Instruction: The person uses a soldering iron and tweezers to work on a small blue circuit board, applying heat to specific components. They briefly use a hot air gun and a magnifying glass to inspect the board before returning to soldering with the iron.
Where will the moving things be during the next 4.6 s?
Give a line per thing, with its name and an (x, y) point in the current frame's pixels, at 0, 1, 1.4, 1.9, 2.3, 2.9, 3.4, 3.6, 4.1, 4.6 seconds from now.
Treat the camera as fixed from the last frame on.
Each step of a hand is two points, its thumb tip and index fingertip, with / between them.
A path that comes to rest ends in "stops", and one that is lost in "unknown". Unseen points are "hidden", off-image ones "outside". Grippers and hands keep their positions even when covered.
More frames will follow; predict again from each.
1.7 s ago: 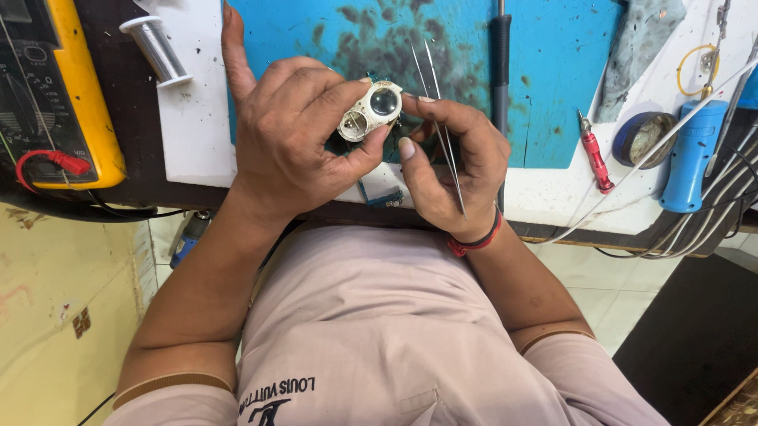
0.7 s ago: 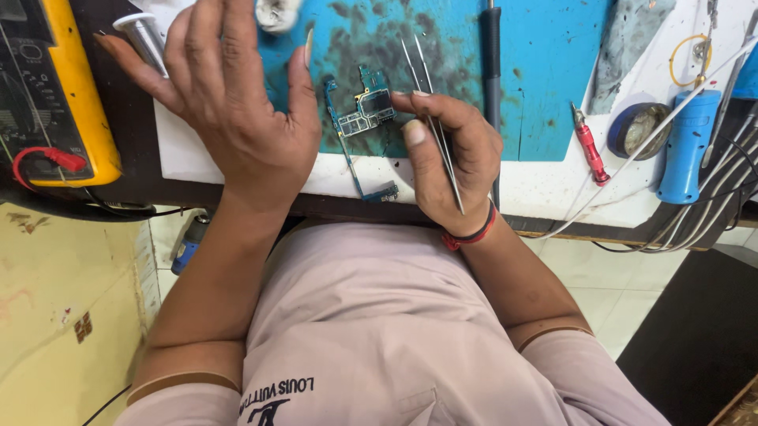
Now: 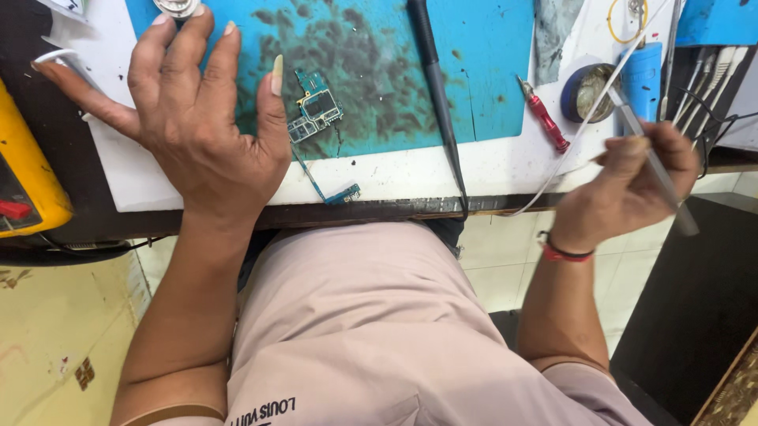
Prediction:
metal tweezers: (653, 163) (635, 139) (639, 138) (692, 150) (396, 145) (365, 132) (362, 134) (361, 134) (356, 140) (356, 140)
small blue circuit board: (314, 114) (314, 114) (314, 114) (314, 114) (302, 112) (297, 115) stops
left hand: (253, 92)/(232, 45) (257, 102)/(251, 67) (258, 104)/(250, 68) (250, 105)/(251, 67) (269, 120)/(267, 101) (279, 124)/(273, 104) stops
right hand: (636, 142)/(653, 131) (614, 122)/(630, 120) (616, 121)/(631, 118) (676, 138)/(681, 133) (386, 143)/(381, 123) (353, 131)/(351, 109) (350, 135)/(347, 111) (351, 135)/(348, 111) (347, 139)/(344, 116) (348, 142)/(344, 118)

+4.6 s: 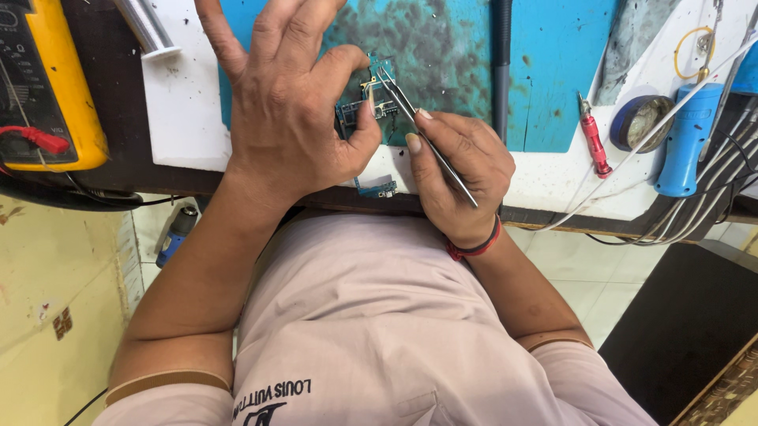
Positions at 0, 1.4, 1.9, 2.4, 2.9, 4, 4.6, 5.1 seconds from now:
metal tweezers: (428, 137) (431, 137) (436, 137) (422, 156) (301, 57) (313, 51) (325, 60) (326, 64)
dark grey soldering iron: (501, 66) (501, 66) (501, 66) (501, 66) (500, 64) (465, 156) stops
left hand: (354, 107)/(353, 79) (363, 128)/(355, 65) (368, 123)/(354, 65) (395, 136)/(424, 125) (355, 66)/(344, 51) (363, 61)/(352, 58) (361, 66)/(357, 59) (362, 67)/(359, 61)
right hand: (416, 137)/(423, 114) (422, 137)/(432, 116) (424, 135)/(432, 116) (411, 155)/(433, 146) (499, 105)/(503, 88) (448, 139)/(463, 130) (439, 138)/(454, 135) (441, 137)/(455, 134)

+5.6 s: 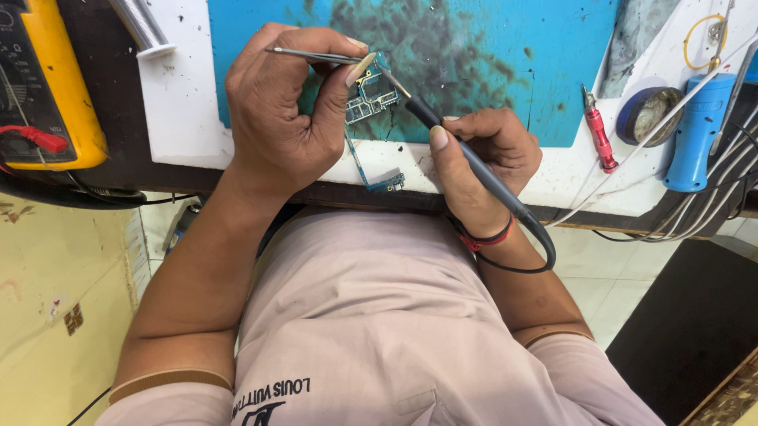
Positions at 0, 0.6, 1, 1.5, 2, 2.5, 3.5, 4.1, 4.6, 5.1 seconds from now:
right hand: (441, 131)/(456, 128) (440, 130)/(454, 129) (455, 136)/(464, 116) (429, 119)/(449, 114) (423, 119)/(440, 119) stops

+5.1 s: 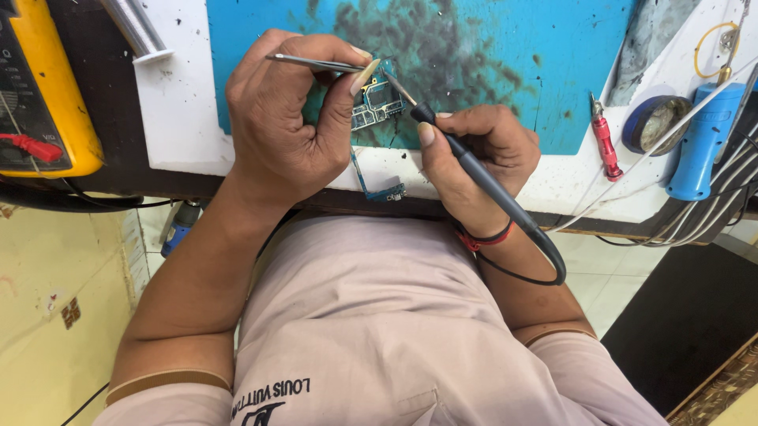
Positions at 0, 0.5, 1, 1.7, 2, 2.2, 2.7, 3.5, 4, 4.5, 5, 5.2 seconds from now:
metal tweezers: (321, 64) (319, 62) (319, 62) (312, 60) (300, 58) (304, 63) (316, 61) stops
dark grey soldering iron: (467, 160) (466, 159) (466, 158) (449, 130) (429, 129) (455, 137) (472, 157) (468, 164) stops
right hand: (427, 127)/(444, 127) (428, 125)/(445, 125) (427, 124)/(444, 124) (407, 128)/(426, 78) (382, 126)/(408, 78) (415, 127)/(450, 70) (435, 125)/(451, 118) (426, 130)/(443, 128) stops

